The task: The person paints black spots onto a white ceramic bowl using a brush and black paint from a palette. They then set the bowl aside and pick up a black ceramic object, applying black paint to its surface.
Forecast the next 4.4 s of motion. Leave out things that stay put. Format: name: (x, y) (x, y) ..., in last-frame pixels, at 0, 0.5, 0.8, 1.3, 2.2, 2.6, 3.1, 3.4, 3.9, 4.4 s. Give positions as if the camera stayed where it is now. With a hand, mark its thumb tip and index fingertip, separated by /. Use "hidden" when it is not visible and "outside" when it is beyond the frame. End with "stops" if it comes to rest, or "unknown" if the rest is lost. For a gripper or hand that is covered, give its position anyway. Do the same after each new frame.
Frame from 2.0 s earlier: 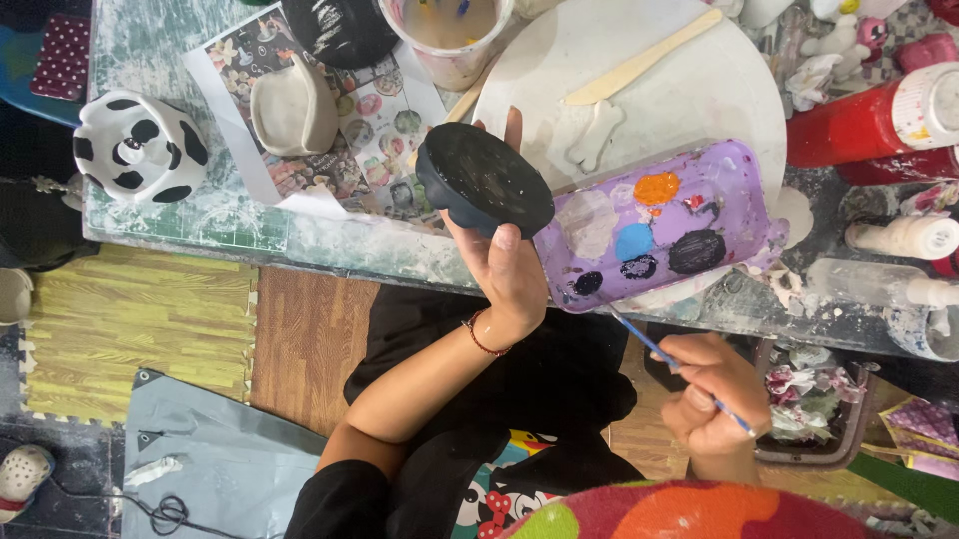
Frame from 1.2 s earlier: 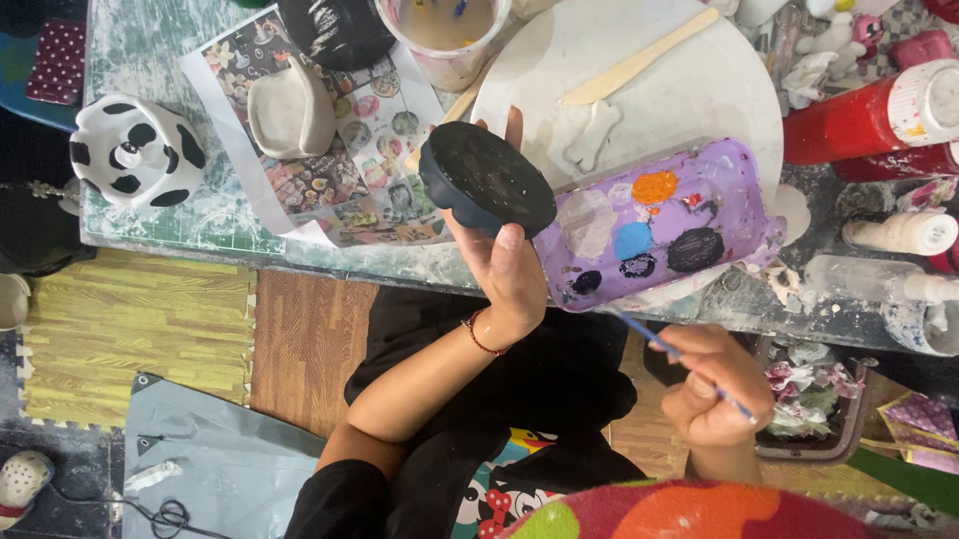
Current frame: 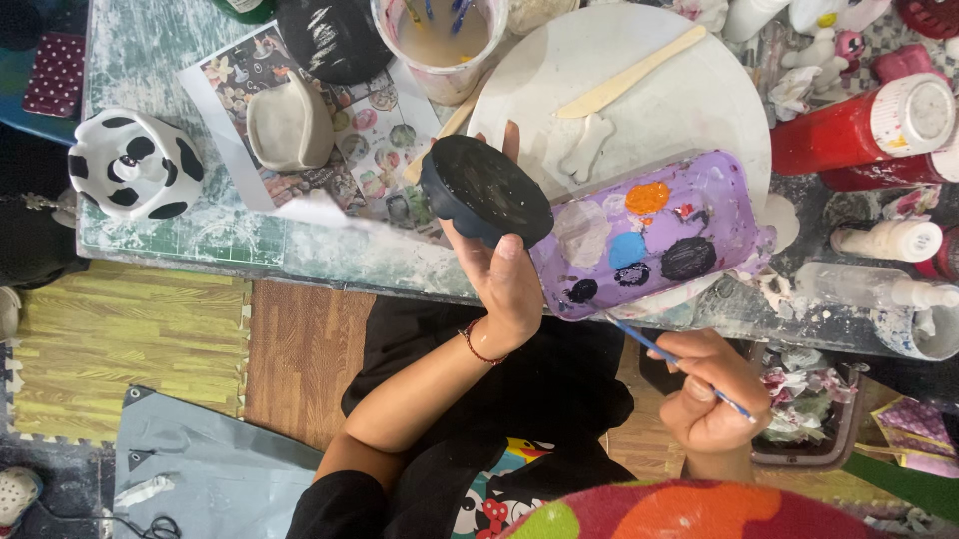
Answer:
blue paintbrush: (679, 367) (677, 367) (684, 366) (684, 365) (721, 361) (732, 368) (720, 368) (670, 380) stops
right hand: (697, 366)/(696, 352) (695, 368)/(696, 351) (697, 370)/(706, 355) (693, 375)/(699, 364) (748, 379)/(758, 368) (757, 385)/(765, 373) (763, 391)/(767, 377) (685, 396)/(698, 390) (682, 383)/(686, 377) (680, 388)/(689, 376)

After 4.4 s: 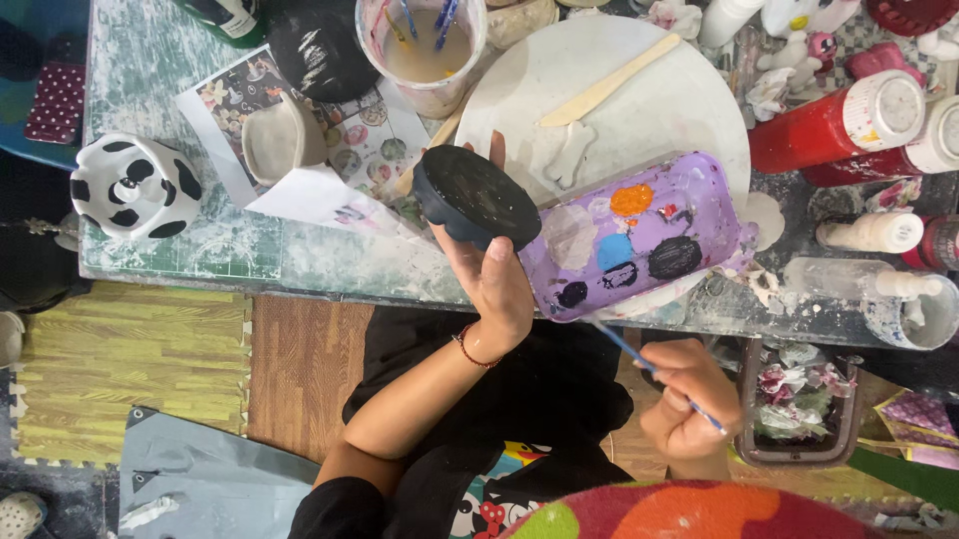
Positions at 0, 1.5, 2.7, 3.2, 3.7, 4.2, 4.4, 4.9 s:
black oval ceramic piece: (477, 199) outside outside outside outside outside outside outside
blue paintbrush: (656, 373) outside outside outside outside outside (940, 216) outside
left hand: (505, 236)/(434, 163) outside outside outside outside outside outside outside
right hand: (672, 382)/(680, 370) outside outside outside outside outside (908, 186)/outside outside

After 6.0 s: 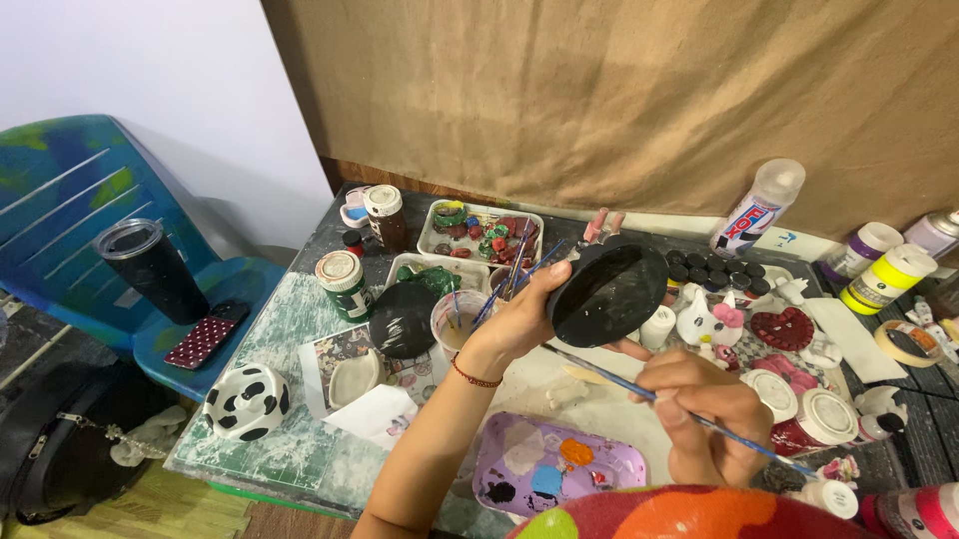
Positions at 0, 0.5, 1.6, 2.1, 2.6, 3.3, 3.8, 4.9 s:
black oval ceramic piece: (607, 293) (605, 294) (602, 293) (602, 290) (603, 333) (632, 420) (634, 425) (660, 403)
blue paintbrush: (674, 407) (767, 386) (767, 388) (687, 411) (750, 528) outside outside outside
purple paint palette tray: (560, 469) (560, 469) (560, 469) (560, 469) (560, 469) (556, 466) (571, 475) (585, 481)
left hand: (563, 261)/(613, 270) (556, 268)/(630, 278) (554, 250)/(609, 214) (554, 247)/(610, 216) (590, 316)/(608, 338) (650, 397)/(667, 431) (651, 399)/(675, 428) (657, 365)/(693, 378)
right hand: (668, 399)/(684, 396) (755, 366)/(781, 366) (772, 379)/(796, 373) (674, 387)/(695, 387) (723, 536)/(716, 493) outside/(581, 537) outside (723, 534)/(721, 532)

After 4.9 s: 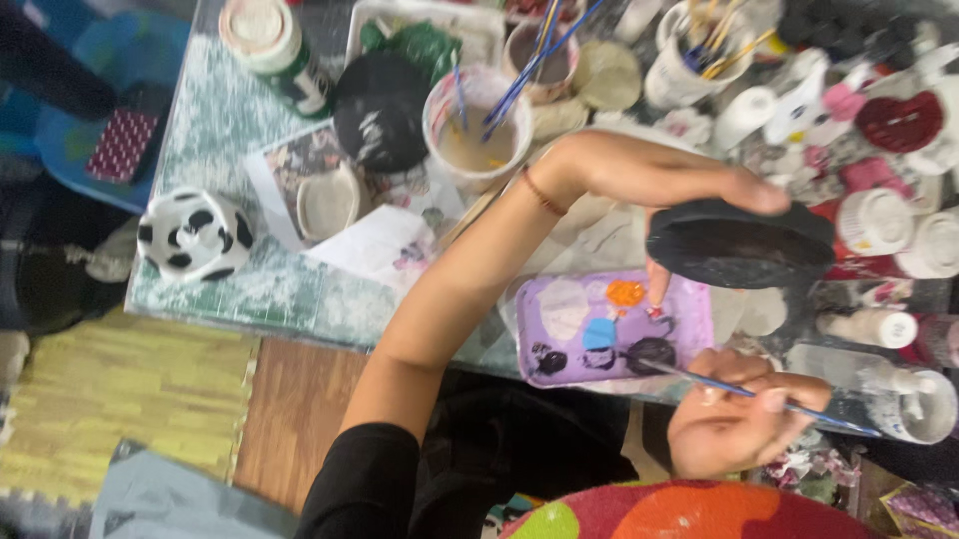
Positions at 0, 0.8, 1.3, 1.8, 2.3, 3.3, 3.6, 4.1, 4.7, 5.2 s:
black oval ceramic piece: (740, 244) (727, 167) (690, 177) (692, 169) (676, 157) (680, 157) (681, 156) (705, 171) (750, 231) (760, 232)
blue paintbrush: (757, 397) outside outside outside outside outside outside (945, 410) (696, 438) (713, 434)
left hand: (761, 195)/(793, 207) (709, 78)/(760, 129) (671, 98)/(709, 150) (669, 82)/(716, 140) (652, 66)/(696, 126) (659, 64)/(707, 132) (656, 65)/(705, 129) (696, 93)/(730, 144) (806, 169)/(779, 263) (813, 167)/(790, 260)
right hand: (775, 389)/(766, 380) outside outside outside outside outside outside outside (698, 436)/(698, 422) (692, 420)/(691, 413)

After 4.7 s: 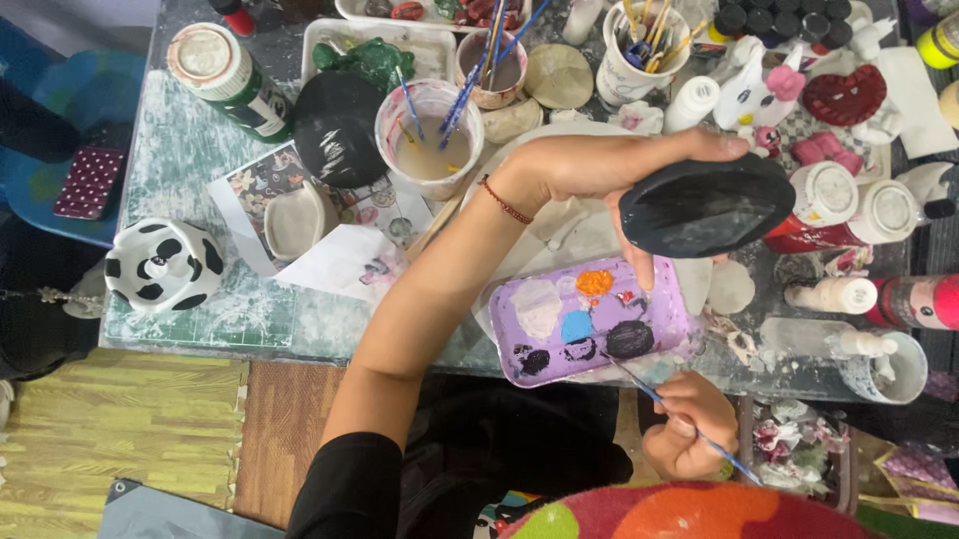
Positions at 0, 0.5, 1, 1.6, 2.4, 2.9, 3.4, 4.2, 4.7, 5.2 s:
black oval ceramic piece: (706, 205) (715, 205) (717, 204) (717, 194) (733, 184) (744, 185) (737, 185) (750, 189) (756, 195) (756, 197)
blue paintbrush: (679, 416) (694, 411) (655, 421) (753, 394) (773, 395) (811, 404) (794, 380) (805, 368) (841, 380) (839, 375)
left hand: (749, 138)/(739, 235) (755, 134)/(749, 230) (754, 133)/(750, 235) (741, 109)/(758, 214) (743, 89)/(799, 159) (745, 95)/(782, 187) (741, 94)/(759, 165) (758, 100)/(782, 195) (771, 104)/(797, 214) (773, 107)/(788, 228)
right hand: (680, 414)/(680, 399) (673, 398)/(672, 391) (638, 404)/(645, 396) (789, 396)/(758, 388) (781, 389)/(794, 378) (820, 402)/(829, 382) (813, 382)/(822, 359) (809, 364)/(823, 344) (855, 380)/(868, 356) (856, 365)/(862, 341)

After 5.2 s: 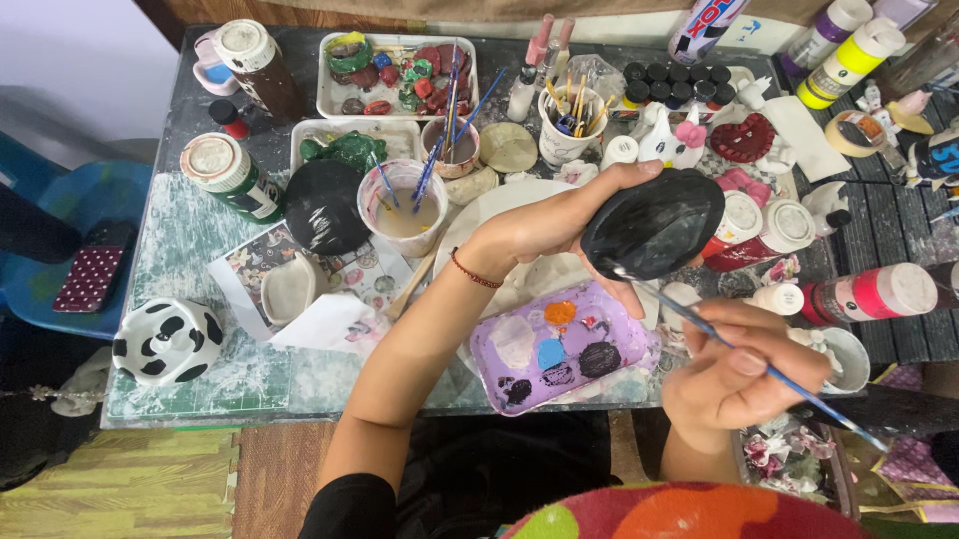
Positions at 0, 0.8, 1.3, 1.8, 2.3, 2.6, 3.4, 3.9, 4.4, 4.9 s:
blue paintbrush: (745, 356) (783, 299) (718, 325) (684, 350) (692, 346) (663, 368) (611, 407) (610, 404) (596, 432) (599, 422)
left hand: (642, 159)/(685, 246) (643, 161)/(674, 248) (645, 160)/(674, 249) (641, 161)/(676, 232) (639, 161)/(685, 227) (638, 155)/(681, 218) (646, 151)/(681, 243) (639, 161)/(675, 244) (640, 168)/(678, 250) (635, 178)/(679, 242)
right hand: (751, 344)/(757, 327) (803, 287)/(790, 291) (735, 344)/(759, 329) (688, 338)/(706, 330) (712, 346)/(743, 337) (672, 351)/(688, 339) (615, 404)/(611, 394) (594, 392)/(589, 388) (578, 421)/(584, 410) (586, 413)/(583, 406)

